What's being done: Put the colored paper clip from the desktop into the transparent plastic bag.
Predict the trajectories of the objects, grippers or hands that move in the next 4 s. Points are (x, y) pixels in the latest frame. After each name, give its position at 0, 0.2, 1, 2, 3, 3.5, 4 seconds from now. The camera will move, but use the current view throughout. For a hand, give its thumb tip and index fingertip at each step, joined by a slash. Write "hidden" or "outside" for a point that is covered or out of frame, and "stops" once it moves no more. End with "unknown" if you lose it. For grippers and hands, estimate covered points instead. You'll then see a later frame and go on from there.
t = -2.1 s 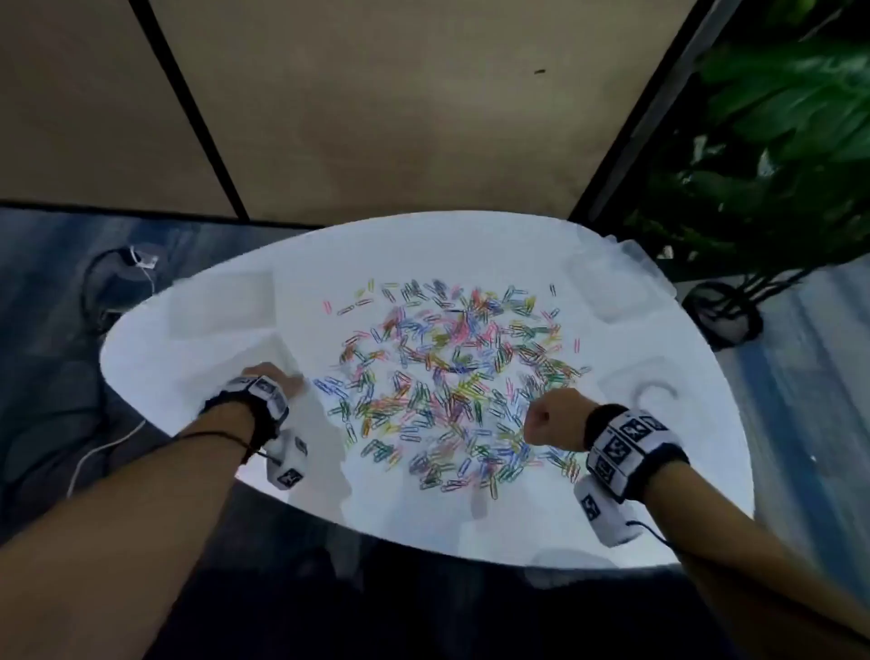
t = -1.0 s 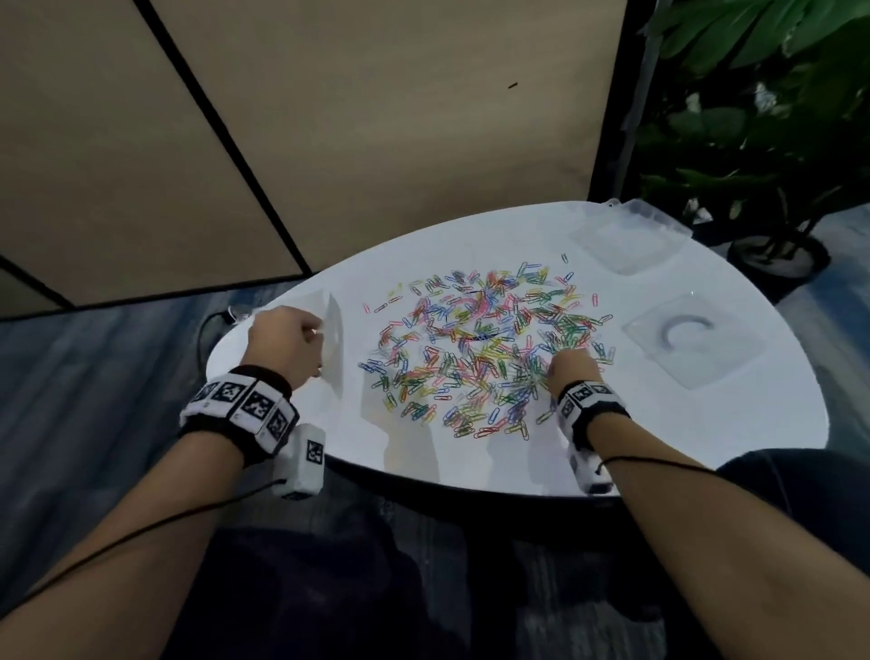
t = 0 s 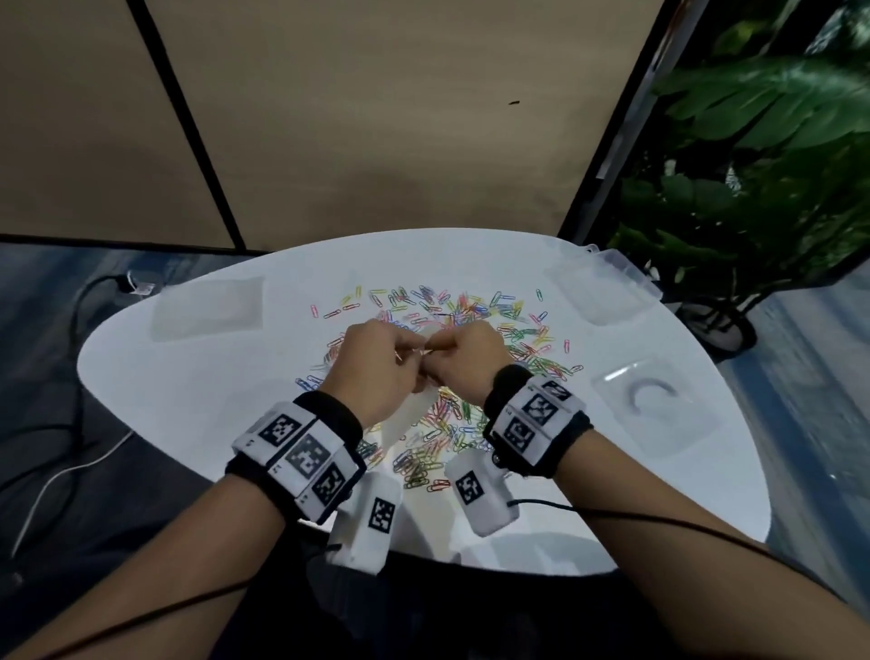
transparent plastic bag: (404, 406) (413, 397) (367, 365) (380, 409) (359, 372) (353, 376) (368, 382)
pinch of colored paper clips: hidden hidden (491, 408) (392, 360) hidden hidden hidden
pinch of colored paper clips: hidden hidden hidden hidden hidden (482, 429) (453, 348)
left hand: (410, 349)/(424, 343) (401, 341)/(416, 335) (348, 346)/(361, 332) (372, 351)/(389, 344) (339, 343)/(356, 336) (335, 347)/(354, 338) (351, 350)/(365, 338)
right hand: (426, 363)/(417, 368) (428, 351)/(411, 354) (513, 444)/(487, 420) (401, 367)/(395, 360) (490, 464)/(512, 421) (490, 430)/(486, 435) (462, 348)/(457, 344)

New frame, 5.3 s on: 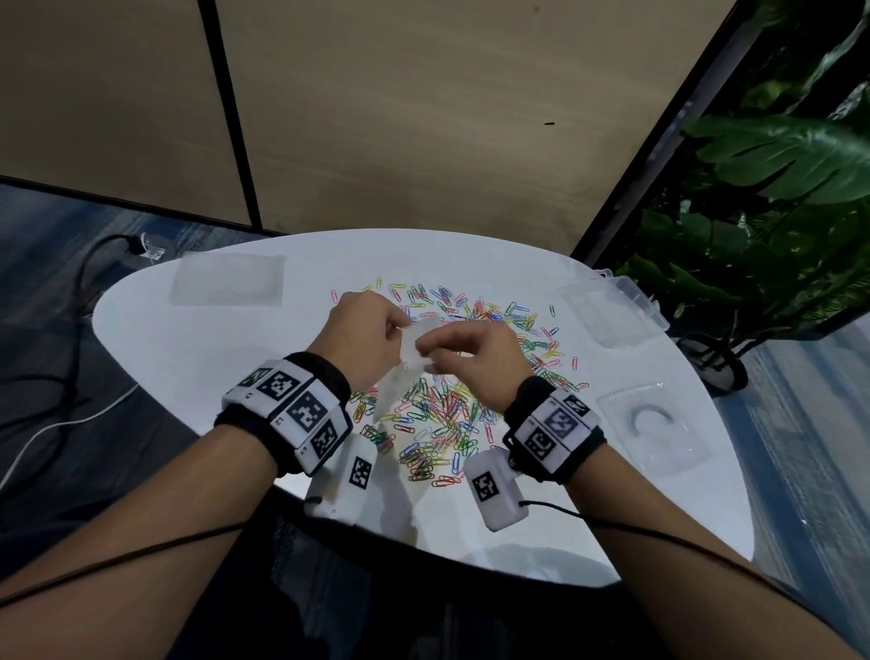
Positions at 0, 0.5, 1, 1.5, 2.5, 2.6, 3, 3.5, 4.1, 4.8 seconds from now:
transparent plastic bag: (402, 370) (378, 357) (377, 359) (404, 380) (400, 361) (394, 354) (369, 358) (372, 362) (395, 405) (401, 409)
pinch of colored paper clips: hidden hidden (461, 421) (431, 327) hidden hidden hidden hidden hidden hidden
pinch of colored paper clips: hidden hidden hidden hidden hidden hidden hidden (451, 418) (419, 356) hidden
left hand: (391, 327)/(407, 321) (365, 321)/(379, 315) (363, 324)/(379, 319) (394, 337)/(413, 337) (379, 322)/(400, 325) (369, 319)/(393, 324) (351, 323)/(366, 316) (355, 325)/(375, 324) (400, 347)/(415, 357) (403, 352)/(422, 365)
right hand: (436, 355)/(420, 344) (460, 479)/(480, 419) (468, 418)/(463, 422) (447, 322)/(439, 319) (444, 357)/(427, 350) (448, 419)/(455, 378) (427, 469)/(443, 418) (455, 416)/(455, 425) (407, 372)/(401, 366) (430, 372)/(407, 372)

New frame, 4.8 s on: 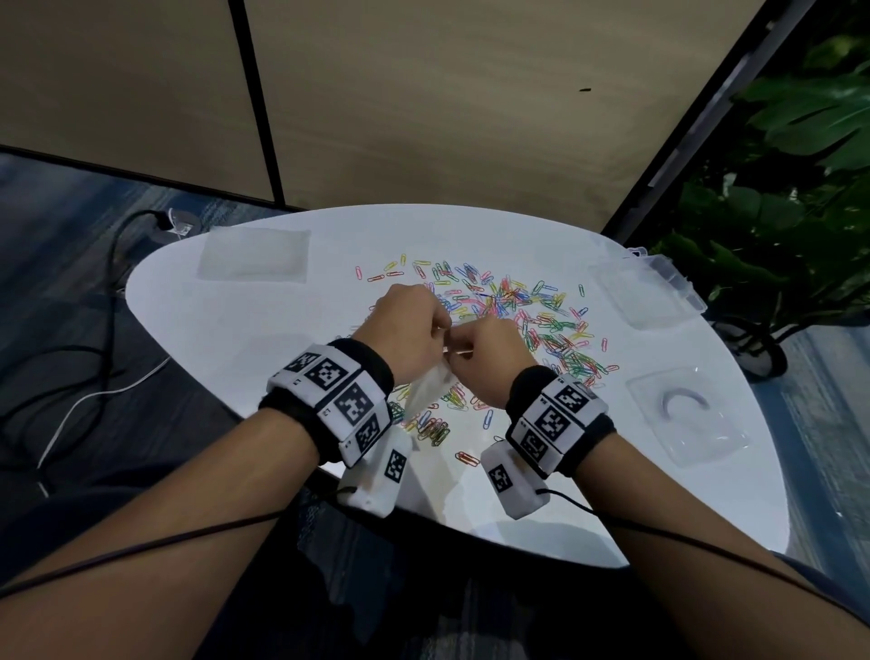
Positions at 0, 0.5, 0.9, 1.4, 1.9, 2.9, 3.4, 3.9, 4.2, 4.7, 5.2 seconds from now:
transparent plastic bag: (428, 386) (390, 344) (344, 347) (340, 353) (373, 378) (363, 391) (364, 357) (361, 360) (361, 360) (368, 376) (372, 388)
pinch of colored paper clips: hidden hidden hidden (441, 390) (399, 329) hidden hidden hidden hidden hidden hidden
pinch of colored paper clips: hidden hidden hidden hidden hidden hidden hidden (442, 391) (476, 367) (401, 317) hidden
left hand: (432, 328)/(451, 342) (369, 304)/(391, 308) (319, 301)/(340, 302) (318, 313)/(343, 315) (376, 331)/(393, 339) (375, 338)/(390, 332) (354, 320)/(367, 315) (346, 324)/(365, 321) (349, 326)/(366, 323) (366, 329)/(384, 327) (370, 335)/(389, 335)
right hand: (458, 349)/(434, 349) (471, 478)/(489, 426) (421, 426)/(397, 393) (454, 386)/(450, 385) (408, 334)/(403, 331) (398, 361)/(378, 357) (448, 452)/(463, 383) (460, 399)/(450, 390) (484, 376)/(483, 371) (393, 332)/(396, 324) (403, 358)/(383, 352)

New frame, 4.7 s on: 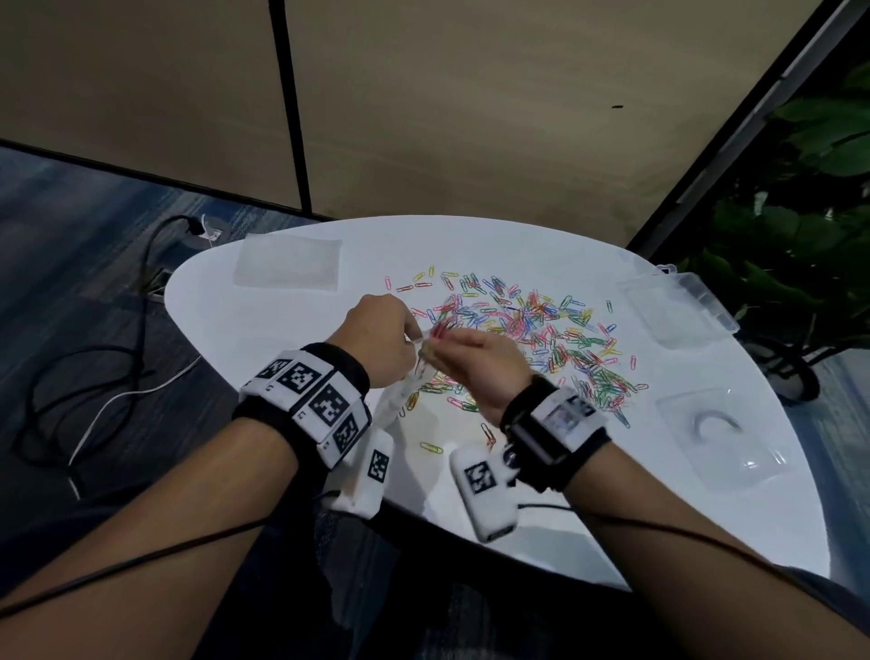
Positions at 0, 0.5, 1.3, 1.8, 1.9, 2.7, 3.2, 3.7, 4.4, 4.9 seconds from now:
transparent plastic bag: (404, 389) (406, 401) (405, 374) (414, 374) (424, 368) (426, 406) (429, 383) (416, 372) (422, 372) (427, 405)
left hand: (404, 342)/(421, 340) (407, 348)/(425, 349) (388, 352)/(399, 359) (402, 349)/(414, 354) (405, 352)/(419, 358) (419, 346)/(433, 354) (413, 336)/(421, 343) (398, 336)/(411, 341) (408, 337)/(420, 339) (430, 341)/(444, 350)
right hand: (430, 346)/(432, 338) (437, 371)/(417, 365) (536, 398)/(519, 389) (526, 353)/(525, 343) (506, 337)/(501, 327) (449, 368)/(430, 368) (506, 347)/(487, 334) (514, 416)/(509, 380) (502, 318)/(494, 309) (445, 365)/(434, 360)

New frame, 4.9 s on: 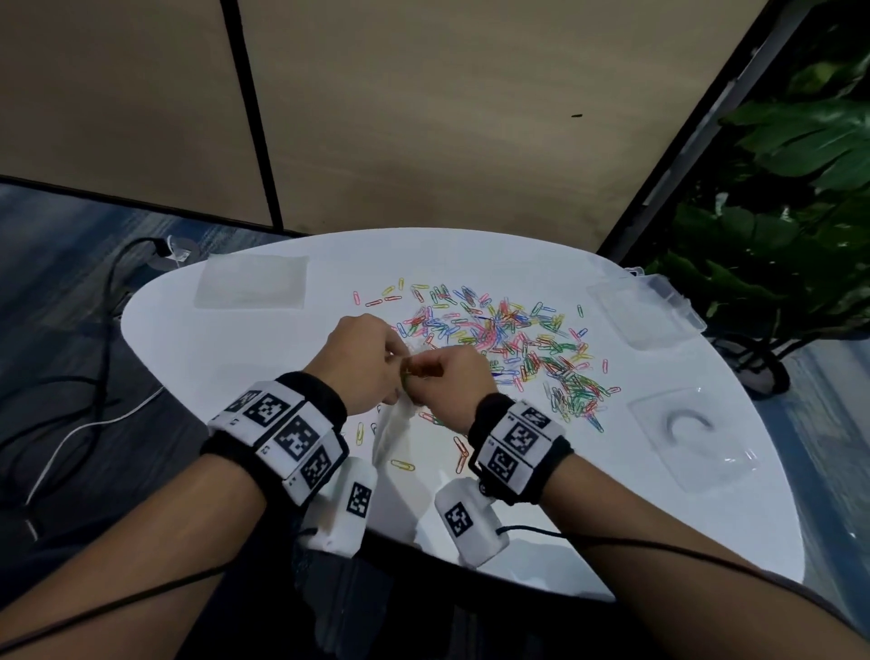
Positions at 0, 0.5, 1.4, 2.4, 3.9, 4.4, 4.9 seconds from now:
transparent plastic bag: (391, 423) (397, 426) (359, 386) (399, 426) (388, 395) (389, 391) (396, 427)
pinch of colored paper clips: hidden hidden (445, 391) (417, 367) hidden hidden hidden
pinch of colored paper clips: hidden hidden hidden hidden hidden (491, 391) (413, 379)
left hand: (391, 358)/(407, 366) (390, 357)/(409, 361) (337, 350)/(356, 344) (397, 364)/(412, 368) (369, 361)/(386, 354) (367, 360)/(385, 352) (395, 369)/(410, 373)
right hand: (408, 381)/(398, 376) (420, 389)/(410, 405) (459, 419)/(441, 402) (401, 388)/(394, 381) (475, 410)/(482, 370) (496, 390)/(495, 387) (407, 397)/(403, 386)

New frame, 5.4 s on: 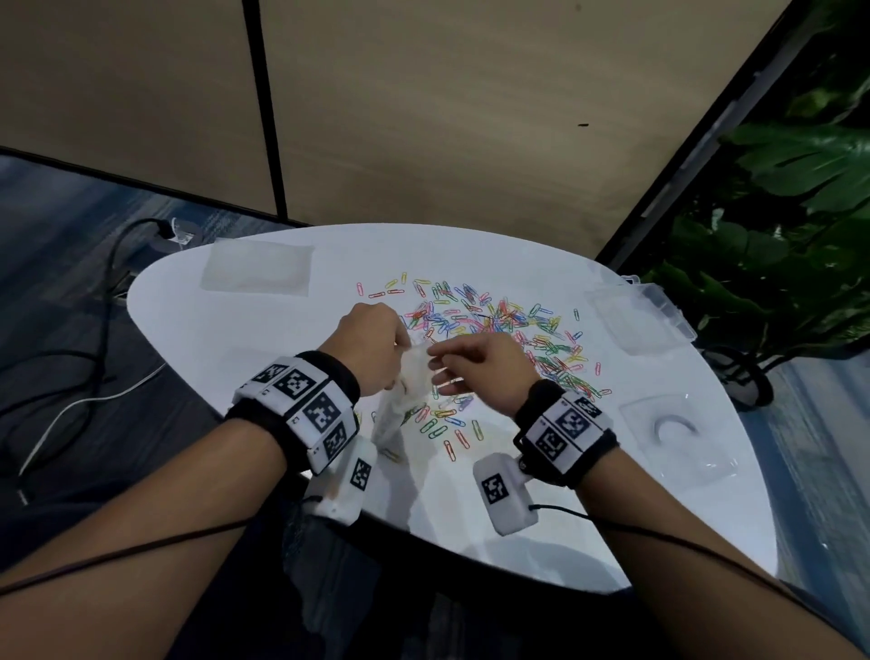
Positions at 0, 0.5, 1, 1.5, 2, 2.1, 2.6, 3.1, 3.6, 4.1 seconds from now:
transparent plastic bag: (405, 391) (327, 362) (310, 361) (349, 373) (331, 396) (328, 370) (299, 349) (321, 356) (336, 389) (324, 377)
pinch of colored paper clips: hidden hidden (432, 390) (370, 338) hidden hidden hidden hidden hidden hidden
pinch of colored paper clips: hidden hidden hidden hidden hidden hidden hidden (409, 337) (351, 344) hidden
left hand: (394, 343)/(406, 348) (305, 315)/(319, 317) (294, 331)/(310, 330) (336, 336)/(347, 339) (332, 339)/(351, 343) (313, 327)/(332, 327) (274, 318)/(294, 316) (295, 326)/(316, 321) (331, 334)/(349, 339) (311, 316)/(331, 320)
right hand: (453, 362)/(432, 354) (435, 408)/(470, 378) (445, 393)/(437, 400) (387, 342)/(382, 341) (363, 360)/(341, 359) (376, 330)/(348, 329) (372, 356)/(362, 332) (411, 337)/(411, 333) (351, 355)/(342, 342) (349, 328)/(332, 325)

